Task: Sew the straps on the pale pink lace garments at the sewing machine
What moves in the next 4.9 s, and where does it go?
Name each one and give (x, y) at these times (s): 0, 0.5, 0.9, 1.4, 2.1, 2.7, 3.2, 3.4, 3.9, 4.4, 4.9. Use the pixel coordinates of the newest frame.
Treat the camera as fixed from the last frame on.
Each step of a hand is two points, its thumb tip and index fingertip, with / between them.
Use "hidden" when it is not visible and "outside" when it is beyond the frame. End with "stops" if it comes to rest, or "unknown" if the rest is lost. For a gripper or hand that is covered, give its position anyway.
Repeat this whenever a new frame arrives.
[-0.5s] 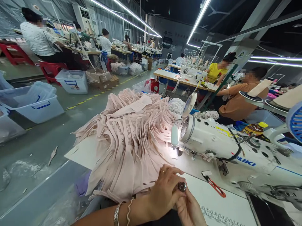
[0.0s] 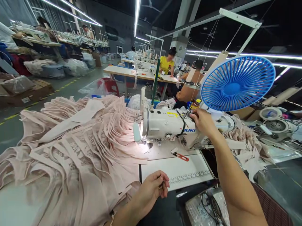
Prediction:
metal bobbin case: (156, 176) (157, 177) (161, 171) (167, 163) (170, 173) (174, 183) (178, 181) (176, 179) (179, 181) (178, 182) (172, 187)
bobbin wound with pale thread: (191, 114) (183, 132) (173, 155) (168, 163) (171, 173) (174, 183) (178, 181) (176, 179) (179, 181) (178, 182) (172, 187)
empty dark metal bobbin: (156, 176) (157, 177) hidden hidden (190, 116) (192, 117) hidden hidden hidden hidden hidden
left hand: (167, 176)/(166, 182) (159, 165)/(167, 167) (157, 176)/(161, 163) (167, 156)/(169, 165) (172, 162)/(171, 172) (181, 178)/(179, 190) (185, 175)/(183, 187) (183, 174)/(182, 185) (186, 177)/(186, 189) (188, 178)/(186, 190) (180, 183)/(181, 196)

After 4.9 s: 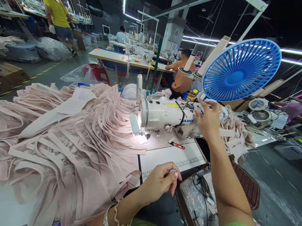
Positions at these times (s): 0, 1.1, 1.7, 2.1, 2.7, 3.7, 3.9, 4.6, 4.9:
orange thread snips: (178, 146) (197, 110) (178, 144) stops
metal bobbin case: (173, 173) hidden hidden (152, 162) (155, 170) (149, 163) (152, 165) (149, 160) (148, 159)
bobbin wound with pale thread: (173, 173) hidden hidden (153, 162) (155, 170) (149, 163) (152, 165) hidden hidden
left hand: (181, 170)/(180, 180) (201, 179)/(197, 196) (164, 166)/(163, 176) (155, 156)/(156, 159) (156, 164)/(156, 165) (154, 160)/(153, 157) (155, 161)/(152, 162) (153, 160)/(151, 157) (152, 158)/(150, 156)
right hand: (197, 113)/(195, 108) (198, 111)/(196, 110) (177, 145)/(176, 143) (153, 164)/(153, 165) (165, 151)/(164, 154) (158, 158)/(158, 161) (161, 153)/(161, 157) (162, 163)/(157, 158) (163, 166)/(154, 159)

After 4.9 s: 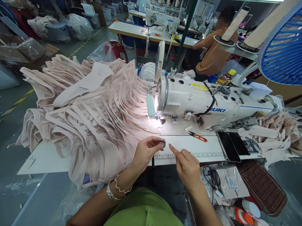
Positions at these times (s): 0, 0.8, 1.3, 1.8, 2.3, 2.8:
orange thread snips: (199, 137) (199, 137) (199, 137) (193, 134) (190, 139) (165, 145)
metal bobbin case: (162, 144) (162, 148) (157, 135) (156, 137) stops
left hand: (167, 145)/(164, 141) (167, 149)/(165, 146) (162, 135)/(160, 136) stops
right hand: (177, 154)/(168, 145) (191, 148)/(186, 137) (174, 151)/(174, 156) (194, 138)/(194, 136) (192, 139)/(188, 139) (163, 144)/(167, 145)

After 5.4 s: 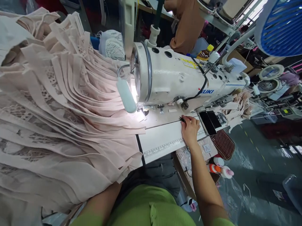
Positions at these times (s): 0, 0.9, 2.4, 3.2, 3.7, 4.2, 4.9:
right hand: (184, 122)/(183, 116) (162, 123)/(157, 120) (144, 119)/(141, 117) (145, 119)/(141, 117) (142, 115)/(144, 119) (142, 111)/(147, 116) (139, 112)/(145, 117)

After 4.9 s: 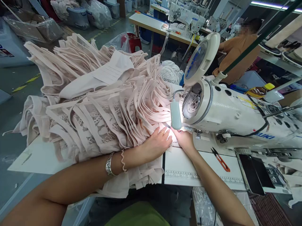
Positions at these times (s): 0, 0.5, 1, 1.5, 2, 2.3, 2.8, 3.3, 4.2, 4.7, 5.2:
pale pink lace garment: (144, 171) (144, 172) (144, 172) (144, 172) (145, 175) (145, 176) (145, 176) (145, 174) (145, 174) (145, 165) (145, 174)
left hand: (166, 140)/(169, 136) (165, 140)/(168, 138) (165, 140)/(170, 137) (170, 144)/(163, 136) (174, 147)/(170, 143) (174, 148)/(171, 142) (174, 147)/(172, 140) (174, 147)/(172, 139) (173, 149)/(170, 141) (173, 138)/(171, 135) (172, 149)/(169, 143)
right hand: (171, 127)/(175, 134) (178, 129)/(175, 134) (193, 133)/(192, 134) (175, 136)/(172, 133) (179, 132)/(175, 134) unknown

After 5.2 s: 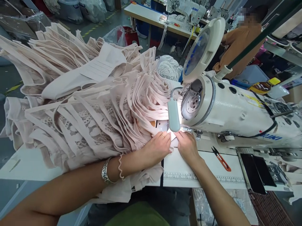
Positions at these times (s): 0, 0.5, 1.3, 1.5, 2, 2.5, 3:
orange thread snips: (222, 160) (222, 160) (222, 160) (222, 160) (222, 160) (222, 160) (211, 154)
left hand: (171, 150)/(168, 143) (172, 149)/(172, 138) (171, 147)/(169, 139) stops

